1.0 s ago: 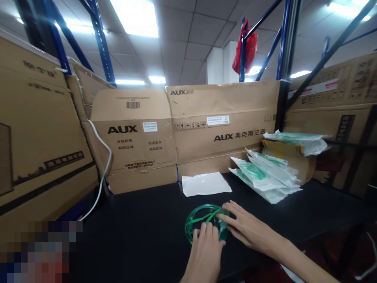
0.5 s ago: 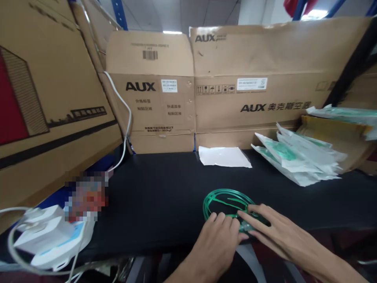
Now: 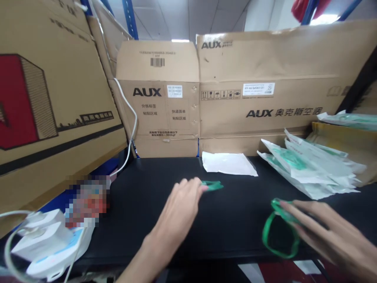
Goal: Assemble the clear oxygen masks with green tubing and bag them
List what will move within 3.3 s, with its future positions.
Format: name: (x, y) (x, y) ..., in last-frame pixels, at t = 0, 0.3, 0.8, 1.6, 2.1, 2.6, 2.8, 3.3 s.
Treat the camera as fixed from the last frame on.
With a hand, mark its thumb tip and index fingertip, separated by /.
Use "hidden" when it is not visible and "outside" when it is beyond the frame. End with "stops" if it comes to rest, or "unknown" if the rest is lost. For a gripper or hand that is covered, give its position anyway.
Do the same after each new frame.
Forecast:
coil of green tubing: (209, 186) (183, 164) (186, 164) stops
clear oxygen mask: (284, 210) (252, 198) (226, 215) (242, 203) (242, 208) (239, 218) (238, 220) (239, 216)
green elastic strap: (277, 236) (238, 194) (211, 211) (181, 201) (176, 205) stops
left hand: (199, 189)/(199, 197) (194, 175)/(194, 168) (213, 224)/(218, 213) (187, 206)/(186, 194) (230, 217)/(232, 213) (230, 213)/(235, 214) (229, 212)/(231, 218) (231, 219)/(236, 228)
right hand: (298, 219)/(283, 201) (253, 205)/(246, 186) (224, 221)/(220, 206) (242, 207)/(239, 198) (238, 214)/(234, 193) (233, 219)/(226, 204) stops

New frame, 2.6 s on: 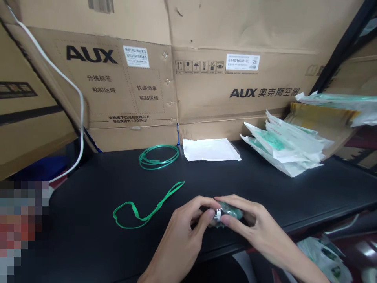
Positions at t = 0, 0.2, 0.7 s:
left hand: (215, 210)/(221, 209) (214, 208)/(217, 214) (217, 215)/(222, 225)

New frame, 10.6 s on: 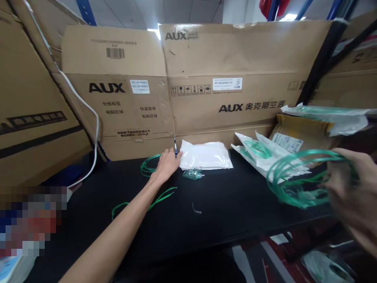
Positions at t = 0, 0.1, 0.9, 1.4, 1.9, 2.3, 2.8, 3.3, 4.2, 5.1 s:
coil of green tubing: (306, 178) (293, 170) (241, 207) (246, 213) (230, 202) (229, 203) (235, 210) (238, 210) (223, 188) (150, 170)
clear oxygen mask: (312, 197) (296, 187) (219, 181) (226, 184) (221, 182) (222, 186) (216, 187) (183, 148) (164, 205) (159, 217)
green elastic strap: hidden hidden (225, 179) (240, 195) (240, 195) (230, 199) (223, 205) (192, 184) (184, 226) (178, 245)
left hand: (184, 155)/(180, 150) (183, 162)/(179, 156) (203, 163)/(204, 157) (218, 178)/(218, 172) (216, 171)/(220, 175) (234, 177)/(226, 186) (216, 185)/(216, 185) (188, 136)/(193, 142) (162, 192)/(166, 191) (137, 218)/(144, 209)
right hand: (331, 163)/(325, 149) (320, 160)/(310, 147) (262, 216)/(245, 197) (269, 192)/(260, 185) (232, 184)/(231, 188) (230, 182)/(225, 182) (232, 182)/(230, 191) (227, 180)/(222, 177) (217, 175)/(216, 172) (145, 234)/(152, 210)

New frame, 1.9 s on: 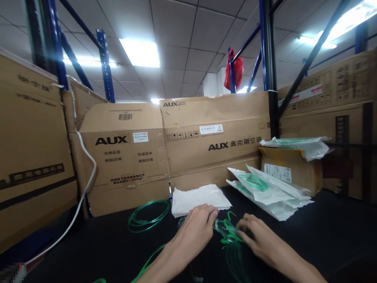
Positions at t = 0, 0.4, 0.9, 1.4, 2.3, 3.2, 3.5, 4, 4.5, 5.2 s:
coil of green tubing: (242, 259) (240, 260) (250, 269) (254, 270) (226, 229) (144, 217) stops
clear oxygen mask: (224, 227) (226, 233) (217, 233) (178, 187) (155, 274) outside (155, 273) (224, 279) outside (255, 245)
green elastic strap: (232, 234) (227, 239) (219, 243) (186, 222) outside outside outside outside outside (152, 263)
left hand: (216, 212)/(221, 217) (236, 218)/(231, 233) (218, 231)/(218, 232) (182, 175)/(188, 181) (154, 252)/(159, 251) outside outside outside outside (169, 238)/(169, 250)
right hand: (238, 230)/(238, 237) (235, 226)/(230, 227) (236, 225)/(238, 240) (231, 225)/(225, 221) (215, 216)/(214, 213) outside (143, 282)/(151, 270) outside/(227, 268) outside/(233, 279) (252, 241)/(248, 238)

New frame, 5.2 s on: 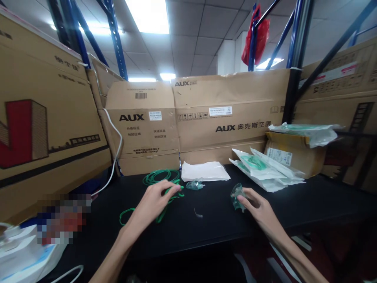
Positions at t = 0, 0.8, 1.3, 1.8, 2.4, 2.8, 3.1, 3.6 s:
clear oxygen mask: (239, 197) (220, 201) (222, 205) (222, 208) (230, 210) stops
green elastic strap: (168, 200) (158, 198) stops
small metal nose clip: hidden hidden (215, 211) (218, 210) (224, 204) (224, 206) (226, 207) (226, 209)
left hand: (180, 187)/(179, 195) (216, 198)/(216, 206) (216, 198)/(219, 209) (214, 209)/(218, 212) (223, 208)/(223, 209) (223, 210)/(225, 215) (223, 214)/(224, 216) (222, 215)/(224, 219)
right hand: (237, 196)/(236, 195) (224, 204)/(218, 192) (218, 213)/(217, 194) (221, 211)/(218, 199) (223, 205)/(219, 200) (224, 207)/(218, 200) (223, 207)/(219, 200) (221, 206)/(216, 202)

